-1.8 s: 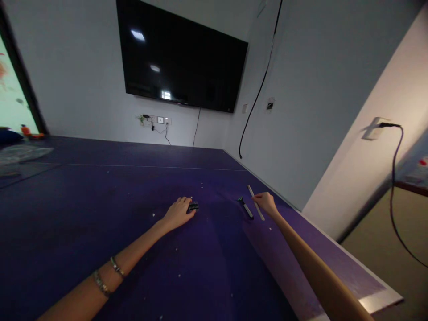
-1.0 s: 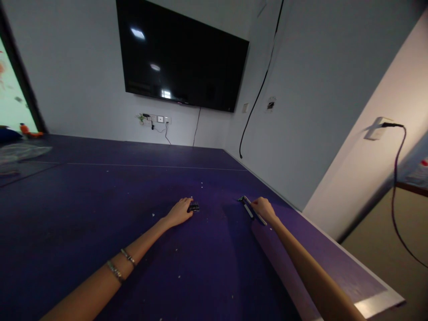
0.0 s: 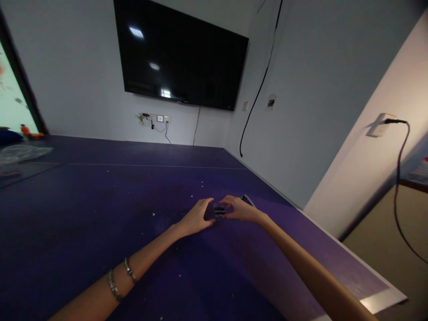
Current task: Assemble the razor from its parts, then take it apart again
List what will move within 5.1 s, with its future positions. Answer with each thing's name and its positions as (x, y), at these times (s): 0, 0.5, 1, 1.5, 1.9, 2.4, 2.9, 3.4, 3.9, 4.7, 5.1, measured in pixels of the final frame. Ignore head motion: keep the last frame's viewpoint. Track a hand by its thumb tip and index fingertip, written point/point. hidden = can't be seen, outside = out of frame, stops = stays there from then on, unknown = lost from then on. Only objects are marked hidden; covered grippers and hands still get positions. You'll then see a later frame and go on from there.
black and grey razor handle: (248, 208) (248, 208) (248, 208) (248, 208) (248, 208) (248, 208) (248, 208) (248, 208) (248, 208) (247, 206) (238, 200)
small razor blade cartridge pack: (219, 211) (264, 203) (261, 206) stops
left hand: (213, 219)/(215, 201) (186, 211)/(186, 204) (187, 211)/(187, 205) (186, 211)/(187, 205) (172, 207)/(172, 202) (150, 211)/(150, 204) (150, 212)/(150, 204) (149, 213)/(150, 207) (148, 213)/(150, 206) (149, 212)/(149, 206) (158, 202)/(160, 200)
right hand: (225, 217)/(218, 204) (267, 207)/(262, 200) (267, 209)/(258, 202) unknown

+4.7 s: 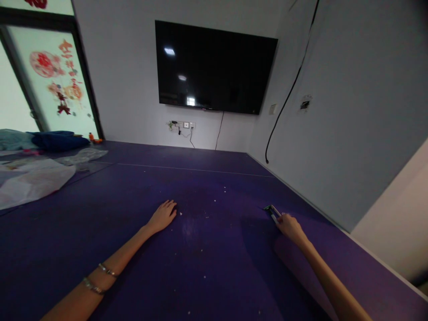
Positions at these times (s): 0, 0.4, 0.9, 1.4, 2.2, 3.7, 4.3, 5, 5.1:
black and grey razor handle: (274, 218) (264, 209) (222, 201) (216, 204) (198, 213) stops
long curved white stick: (278, 213) (278, 213) (278, 213) (278, 213) (278, 213) (283, 220) (219, 217) (211, 218) (210, 218)
left hand: (176, 211)/(177, 204) (185, 202)/(187, 201) (223, 201)/(223, 212) (223, 202)/(219, 215) (201, 209)/(197, 213) (203, 218)/(197, 222) (204, 218)/(198, 220) (203, 215)/(198, 219) (199, 209)/(196, 215)
right hand: (278, 222)/(277, 225) (266, 213)/(264, 215) (227, 207)/(224, 211) (222, 214)/(219, 213) (262, 215)/(260, 219) (285, 226)/(290, 232) (219, 219)/(222, 223) (208, 217)/(214, 221) (219, 220)/(220, 220)

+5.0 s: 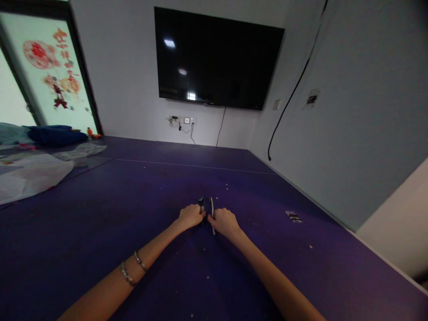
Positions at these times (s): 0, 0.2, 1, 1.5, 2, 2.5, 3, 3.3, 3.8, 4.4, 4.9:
small razor blade cartridge pack: (294, 217) (294, 217) (294, 216) (293, 216) (263, 206) (223, 209) stops
left hand: (205, 213)/(200, 216) (200, 206)/(197, 213) (193, 200)/(190, 208) (193, 201)/(190, 209) (193, 201)/(191, 209) (194, 202)/(192, 210) (194, 203)/(192, 211) (194, 203)/(192, 211) (184, 196)/(183, 196) (184, 200)/(183, 194) (184, 200)/(183, 194)
right hand: (210, 215)/(216, 219) (222, 217)/(223, 217) (299, 223)/(287, 213) (298, 222)/(289, 216) (267, 211)/(261, 203) (227, 215)/(220, 206) (227, 216)/(219, 205) (227, 215)/(220, 203) (243, 208)/(237, 202) stops

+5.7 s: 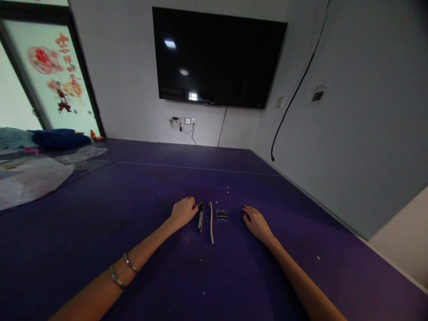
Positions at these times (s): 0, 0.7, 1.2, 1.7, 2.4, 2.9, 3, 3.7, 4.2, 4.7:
black and grey razor handle: (200, 218) (201, 215) (187, 205) (187, 207) (186, 208) (186, 209) (186, 209) (196, 201) (201, 203) (202, 204)
left hand: (197, 205)/(194, 206) (205, 207)/(202, 212) (190, 197)/(190, 200) (189, 199)/(189, 204) (192, 199)/(189, 205) (194, 198)/(189, 205) (193, 198)/(189, 206) (200, 191)/(203, 198) (205, 200)/(208, 198) (208, 201)/(206, 198)

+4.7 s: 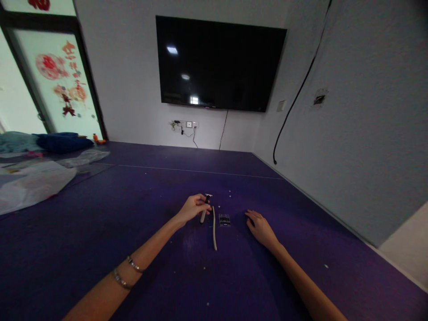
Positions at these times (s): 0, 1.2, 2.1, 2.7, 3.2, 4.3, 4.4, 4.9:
long curved white stick: (214, 228) (219, 220) (229, 202) (231, 200) (228, 203) (229, 204) (230, 202) (233, 199)
left hand: (211, 206)/(208, 203) (215, 208)/(210, 204) (218, 214)/(212, 209) stops
right hand: (249, 220)/(245, 214) (221, 222)/(223, 229) (239, 205)/(232, 201) (241, 203)/(235, 199) (239, 205)/(234, 201) (240, 205)/(234, 201) (241, 204)/(234, 200) (242, 203)/(236, 199)

